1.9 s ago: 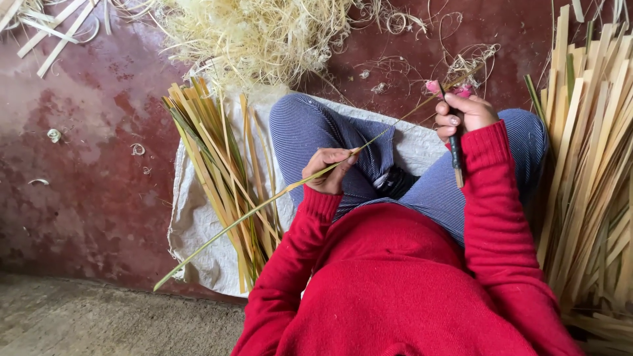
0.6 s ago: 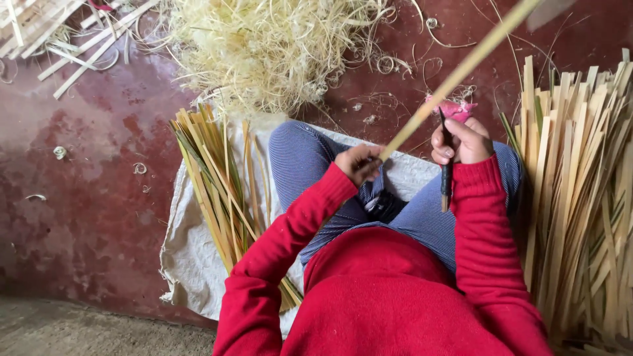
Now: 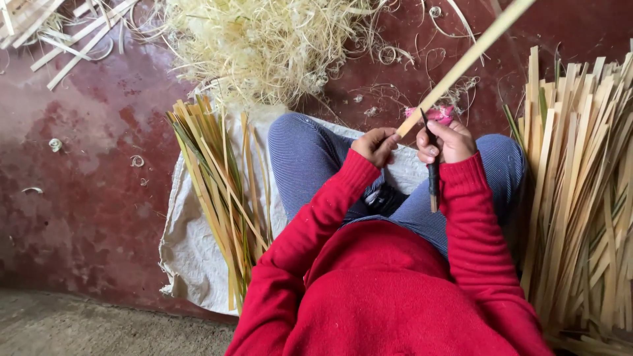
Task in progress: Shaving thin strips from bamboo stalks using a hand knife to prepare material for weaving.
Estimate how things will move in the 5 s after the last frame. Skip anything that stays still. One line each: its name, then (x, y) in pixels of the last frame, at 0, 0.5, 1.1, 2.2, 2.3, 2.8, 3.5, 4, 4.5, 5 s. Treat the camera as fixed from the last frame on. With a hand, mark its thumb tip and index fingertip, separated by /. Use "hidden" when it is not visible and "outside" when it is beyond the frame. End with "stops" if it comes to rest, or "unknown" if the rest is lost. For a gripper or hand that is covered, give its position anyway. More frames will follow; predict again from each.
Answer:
dark-handled knife: (432, 166) (414, 177) (411, 182) (446, 153) (448, 146) (418, 173) (403, 182) (408, 175) (422, 171) (407, 176)
long thin bamboo strip: (435, 94) (408, 104) (406, 120) (382, 169) (387, 151) (375, 126) (381, 131) (384, 135) (388, 127) (384, 135)
left hand: (398, 137)/(398, 136) (384, 136)/(390, 139) (383, 156)/(382, 163) (385, 168)/(376, 184) (379, 165)/(375, 175) (365, 146)/(373, 146) (377, 151)/(375, 160) (382, 148)/(377, 169) (374, 154)/(377, 155) (383, 149)/(376, 160)
right hand: (426, 120)/(419, 141) (399, 139)/(396, 149) (384, 151)/(382, 149) (423, 113)/(427, 120) (427, 110)/(429, 113) (397, 131)/(399, 139) (374, 150)/(375, 153) (383, 144)/(387, 149) (401, 128)/(405, 135) (382, 147)/(385, 150)

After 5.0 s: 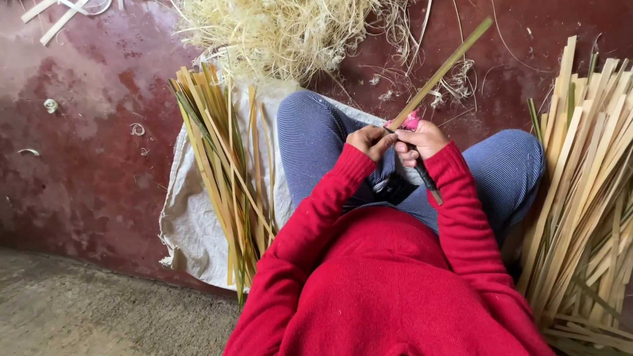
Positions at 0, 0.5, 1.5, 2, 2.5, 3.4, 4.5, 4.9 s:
dark-handled knife: (417, 165) (421, 158) (440, 166) (425, 166) (432, 165) (444, 167) (492, 128) (464, 158)
long thin bamboo strip: (398, 121) (395, 120) (405, 117) (409, 111) (408, 115) (399, 118) (359, 145) (228, 93)
left hand: (395, 135)/(387, 147) (397, 127)/(390, 143) (391, 134)/(395, 129) (398, 118)/(403, 122) (404, 130)/(397, 135) (390, 135)/(391, 149) (361, 148)/(354, 154) (297, 64)/(299, 49)
right hand: (394, 132)/(397, 136) (398, 123)/(401, 130) (428, 119)/(429, 133) (406, 122)/(408, 133) (407, 124)/(412, 138) (426, 109)/(424, 128) (497, 82)/(497, 87) (478, 101)/(462, 89)

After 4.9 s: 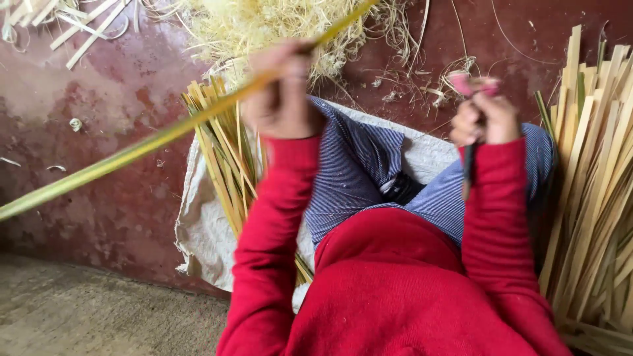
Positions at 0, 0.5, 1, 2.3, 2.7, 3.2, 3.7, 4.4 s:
dark-handled knife: (470, 153) (457, 153) (444, 168) (429, 172) (432, 171) (545, 113) (508, 132) (432, 162)
long thin bamboo strip: (232, 99) (426, 123) (416, 126) (406, 130) (408, 130) (405, 147) (380, 122) (409, 122)
left hand: (295, 68)/(297, 54) (418, 170)/(417, 152) (404, 136)/(413, 143) (402, 145)/(394, 153) (404, 145)/(384, 161) (361, 178)/(352, 197) (366, 151)/(371, 135) (394, 143)/(397, 140)
right hand: (480, 96)/(463, 85) (449, 104)/(446, 125) (425, 125)/(428, 141) (400, 138)/(405, 145) (403, 136)/(409, 147) (540, 65)/(528, 57) (513, 80)/(497, 78) (413, 122)/(417, 140)

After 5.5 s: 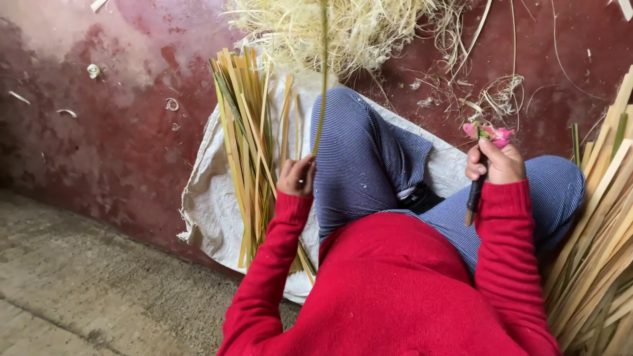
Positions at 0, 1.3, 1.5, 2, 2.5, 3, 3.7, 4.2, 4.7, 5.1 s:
dark-handled knife: (478, 178) (448, 187) (450, 183) (549, 145) (594, 143) (476, 176) (493, 166) (538, 158) (500, 179) (488, 158)
long thin bamboo strip: (322, 114) (435, 136) (434, 136) (444, 140) (431, 139) (444, 137) (414, 149) (407, 153) (206, 77) (446, 102)
left hand: (315, 164)/(314, 156) (402, 155)/(407, 152) (401, 157)/(405, 155) (376, 171)/(375, 172) (359, 181)/(358, 176) (379, 175)/(380, 167) (397, 156)/(402, 155) (367, 161)/(383, 154) (220, 70)/(206, 44) (408, 112)/(401, 99)
right hand: (476, 139)/(465, 130) (428, 145)/(424, 153) (434, 141)/(432, 147) (556, 102)/(546, 91) (615, 96)/(609, 88) (468, 128)/(468, 141) (492, 116)/(488, 125) (548, 112)/(538, 104) (517, 119)/(504, 118) (506, 100)/(486, 126)

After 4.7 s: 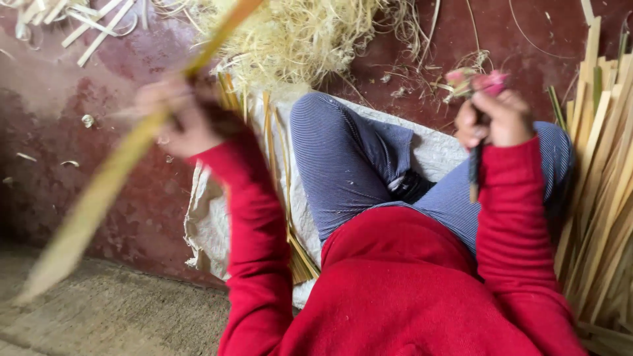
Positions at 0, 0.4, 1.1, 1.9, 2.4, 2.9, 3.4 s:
dark-handled knife: (476, 153) (458, 134) (434, 163) (446, 160) (551, 94) (417, 170) (427, 169)
long thin bamboo strip: (168, 104) (408, 89) (395, 123) (398, 127) (359, 123) (376, 131) (375, 142)
left hand: (179, 96)/(163, 75) (374, 105)/(366, 94) (403, 128)/(403, 130) (393, 141)/(396, 144) (357, 131)/(350, 130) (386, 132)/(374, 133) (387, 140)/(376, 144)
right hand: (479, 92)/(467, 94) (462, 76)/(450, 105) (413, 111)/(413, 129) (426, 107)/(425, 123) (565, 41)/(559, 41) (396, 123)/(393, 135) (404, 128)/(392, 123)

